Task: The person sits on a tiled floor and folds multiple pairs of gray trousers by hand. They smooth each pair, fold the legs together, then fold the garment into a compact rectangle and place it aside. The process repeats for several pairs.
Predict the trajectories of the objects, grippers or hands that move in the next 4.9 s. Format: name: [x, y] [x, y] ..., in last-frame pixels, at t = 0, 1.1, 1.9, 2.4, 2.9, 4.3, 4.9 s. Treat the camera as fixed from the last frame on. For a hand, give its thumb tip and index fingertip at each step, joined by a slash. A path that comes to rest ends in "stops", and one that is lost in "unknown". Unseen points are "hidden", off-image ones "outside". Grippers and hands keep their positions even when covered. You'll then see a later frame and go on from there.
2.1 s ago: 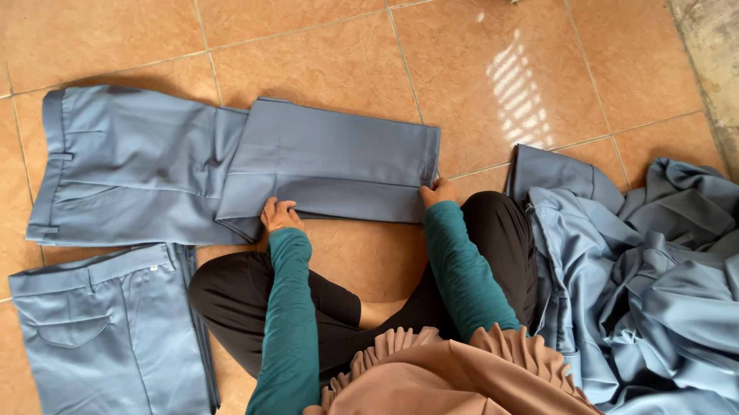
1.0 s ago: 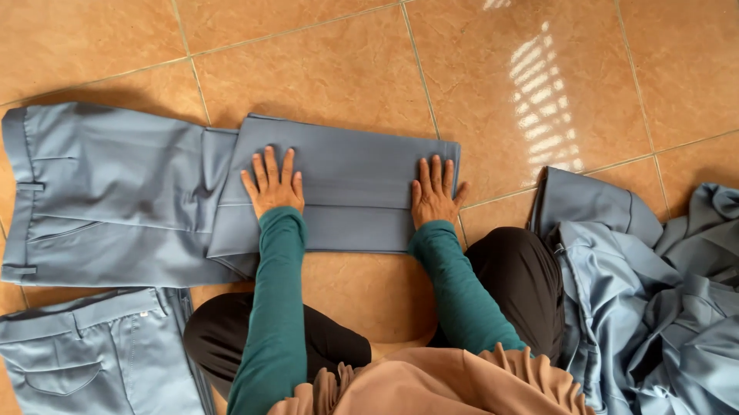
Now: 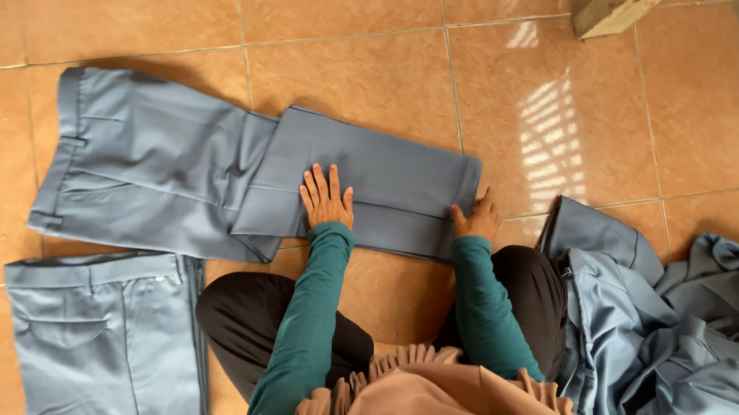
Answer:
gray-blue trousers: [256, 175] [425, 198] [326, 181] [313, 181] [313, 181] [310, 173] [349, 198]
left hand: [351, 187]/[332, 165] [488, 202]/[479, 183] [327, 190]/[320, 187] [384, 207]/[387, 184] [362, 159]/[352, 134] [348, 231]/[327, 206] [389, 259]/[367, 221]
right hand: [452, 208]/[490, 187] [626, 209]/[642, 179] [402, 215]/[401, 188] [389, 198]/[391, 177] [430, 167]/[443, 145] [453, 206]/[486, 186] [510, 232]/[516, 207]

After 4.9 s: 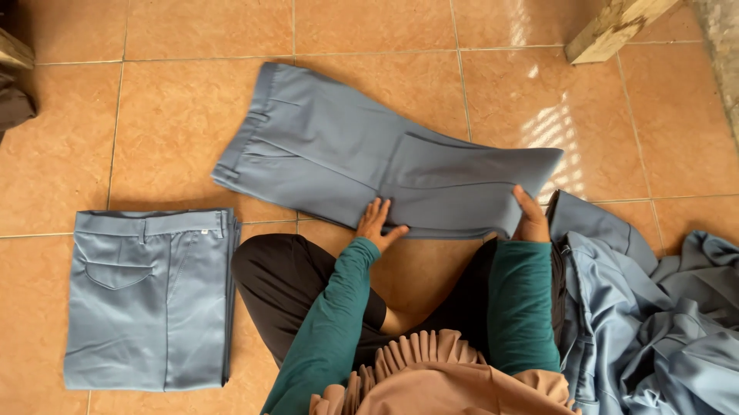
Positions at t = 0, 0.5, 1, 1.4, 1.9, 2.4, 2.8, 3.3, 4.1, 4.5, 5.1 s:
gray-blue trousers: [379, 161] [361, 170] [371, 177] [406, 178] [400, 182] [392, 169] [392, 169] [392, 169] [392, 169] [392, 169] [379, 170]
left hand: [407, 232]/[388, 200] [406, 241]/[395, 242] [424, 262]/[428, 254] [347, 202]/[339, 196] [335, 229]/[331, 208] [390, 202]/[383, 182] [367, 201]/[356, 182] [363, 200]/[356, 178] [359, 186]/[350, 167] [358, 187]/[349, 169] [345, 207]/[313, 195]
right hand: [515, 187]/[520, 172] [394, 149]/[406, 128] [414, 218]/[406, 190] [461, 210]/[441, 184] [458, 211]/[451, 182] [398, 201]/[394, 182] [461, 186]/[469, 173] [385, 170]/[389, 146] [396, 186]/[405, 162] [433, 186]/[448, 169] [433, 189]/[447, 169]

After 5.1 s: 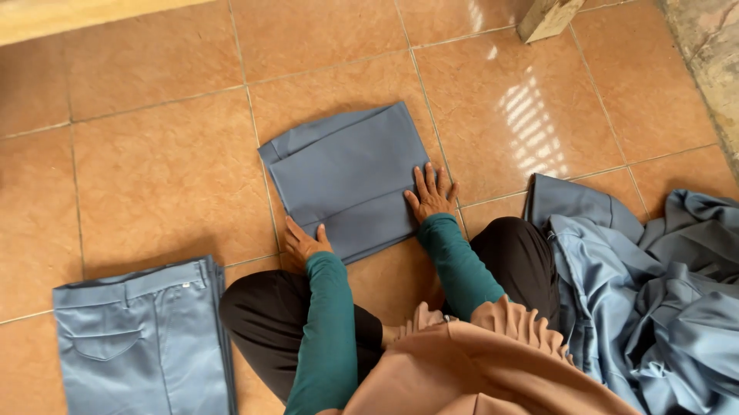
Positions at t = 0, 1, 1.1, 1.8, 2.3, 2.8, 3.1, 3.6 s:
gray-blue trousers: [346, 182] [317, 202] [338, 180] [371, 186] [379, 189] [379, 189] [379, 189] [389, 189]
left hand: [321, 225]/[286, 219] [344, 179]/[303, 172] [382, 179]/[376, 168] [294, 249]/[273, 247] [408, 230]/[401, 208] [344, 198]/[332, 180] [325, 204]/[298, 197] [341, 202]/[319, 208]
right hand: [404, 192]/[415, 169] [378, 244]/[377, 235] [391, 229]/[390, 229] [419, 236]/[424, 228] [409, 213]/[414, 192] [408, 212]/[414, 192] [412, 212]/[418, 191] [422, 186]/[438, 173]

